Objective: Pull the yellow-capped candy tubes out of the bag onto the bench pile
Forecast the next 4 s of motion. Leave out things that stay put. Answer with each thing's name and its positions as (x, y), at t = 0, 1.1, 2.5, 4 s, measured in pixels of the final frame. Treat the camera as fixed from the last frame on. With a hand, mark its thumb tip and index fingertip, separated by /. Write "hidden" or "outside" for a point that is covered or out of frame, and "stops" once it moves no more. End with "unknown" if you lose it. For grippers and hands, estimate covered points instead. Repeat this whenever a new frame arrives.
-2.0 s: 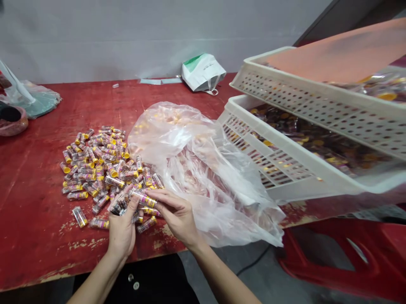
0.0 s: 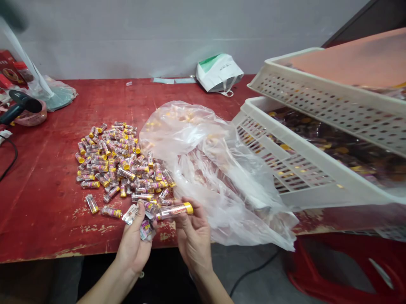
bundle of printed wrapper sleeves: (139, 221) (135, 219) (130, 221) (130, 222)
yellow-capped candy tube: (174, 211) (169, 219) (173, 223) (166, 228)
left hand: (144, 203)/(144, 201) (145, 202)/(142, 199) (139, 206)/(136, 205) (141, 209)/(138, 209)
right hand: (181, 212)/(183, 199) (171, 221)/(177, 213) (179, 215)/(169, 206) (173, 220)/(164, 220)

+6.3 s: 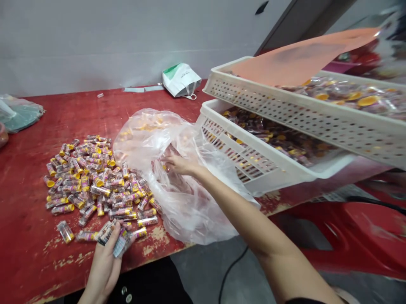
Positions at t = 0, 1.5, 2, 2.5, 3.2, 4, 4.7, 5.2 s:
bundle of printed wrapper sleeves: (113, 237) (102, 244) (109, 244) (104, 242) (115, 229) (108, 232) (112, 236) (109, 235)
yellow-capped candy tube: hidden (131, 225) (138, 223) (124, 236) (131, 206) hidden hidden hidden
yellow-capped candy tube: hidden (172, 187) (172, 187) (172, 187) (172, 187) (128, 223) (131, 235) (132, 232)
left hand: (120, 227)/(119, 221) (103, 222)/(106, 225) (111, 221)/(116, 225) (113, 228)/(116, 227) (123, 217)/(124, 213) (117, 217)/(113, 210) (115, 216)/(119, 214) (118, 220)/(115, 213)

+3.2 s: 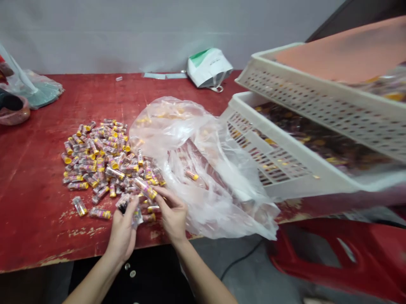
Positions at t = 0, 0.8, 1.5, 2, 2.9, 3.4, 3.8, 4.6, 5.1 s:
bundle of printed wrapper sleeves: (129, 208) (122, 210) (125, 214) (123, 212) (124, 215) (124, 215) (126, 215) (128, 212) (121, 210)
yellow-capped candy tube: (191, 175) (145, 203) (148, 214) (149, 212) (153, 220) (159, 222) (155, 224) (155, 218) (153, 219)
left hand: (139, 197)/(137, 195) (132, 197)/(127, 191) (130, 196)/(133, 195) (134, 200)/(130, 194) (136, 199)/(132, 194) (138, 202)/(133, 200) (140, 205)/(138, 204) (149, 209)/(142, 206) (138, 200)/(133, 201)
right hand: (156, 193)/(151, 186) (136, 205)/(137, 206) (157, 219)/(150, 208) (165, 225)/(154, 209) (165, 232)/(160, 218) (170, 228)/(166, 217) (165, 232)/(161, 217) (162, 225)/(158, 208) (164, 227)/(156, 217)

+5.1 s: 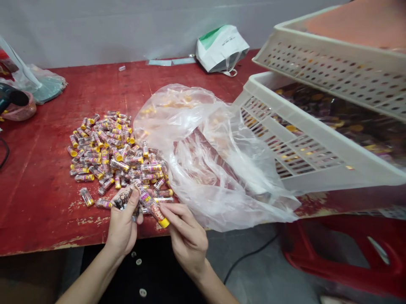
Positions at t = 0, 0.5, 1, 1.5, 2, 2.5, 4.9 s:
bundle of printed wrapper sleeves: (124, 201) (121, 203) (121, 204) (121, 206) (124, 209) (112, 209) hidden
yellow-capped candy tube: (155, 210) (146, 208) (147, 236) (151, 239) (153, 235) (154, 230) (163, 194)
left hand: (140, 191)/(136, 192) (133, 190)/(135, 190) (127, 186)/(138, 189) (129, 191)/(135, 200) (137, 199)/(133, 202) (126, 196)/(123, 195) unknown
right hand: (168, 218)/(160, 208) (163, 218)/(154, 206) (163, 228)/(148, 228) (169, 234)/(151, 233) (163, 231)/(152, 236) (176, 230)/(156, 224) (139, 197)/(148, 194)

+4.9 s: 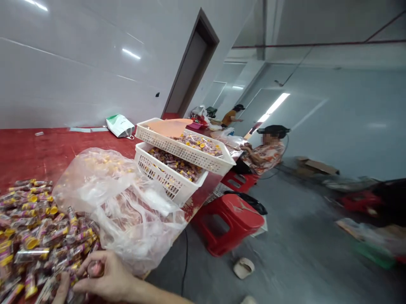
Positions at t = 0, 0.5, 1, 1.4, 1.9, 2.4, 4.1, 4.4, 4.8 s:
bundle of printed wrapper sleeves: hidden outside outside outside outside outside outside outside (66, 300)
yellow-capped candy tube: (95, 269) (83, 291) (92, 292) (96, 292) (95, 296) (85, 298) hidden hidden hidden
right hand: (65, 294)/(79, 280) (93, 289)/(85, 280) (95, 295)/(90, 284) (104, 294)/(95, 288) (101, 279)/(97, 284) (103, 300)/(90, 285) unknown

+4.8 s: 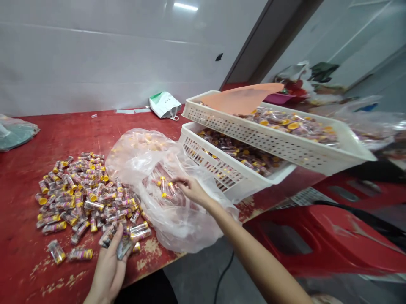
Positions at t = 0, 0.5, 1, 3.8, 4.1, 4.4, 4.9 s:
bundle of printed wrapper sleeves: (117, 241) (121, 236) (116, 236) hidden (116, 238) (103, 241) (107, 245)
yellow-capped candy tube: hidden hidden (161, 181) (143, 224) (146, 229) (148, 218) (147, 230)
left hand: (122, 229)/(118, 222) (133, 226)/(123, 217) (129, 223)/(122, 220) unknown
right hand: (174, 183)/(169, 183) (136, 231)/(139, 230) (163, 187)/(155, 183) (123, 231)/(130, 228) (130, 226)/(131, 231) (143, 224)/(138, 216) (151, 230)/(151, 217)

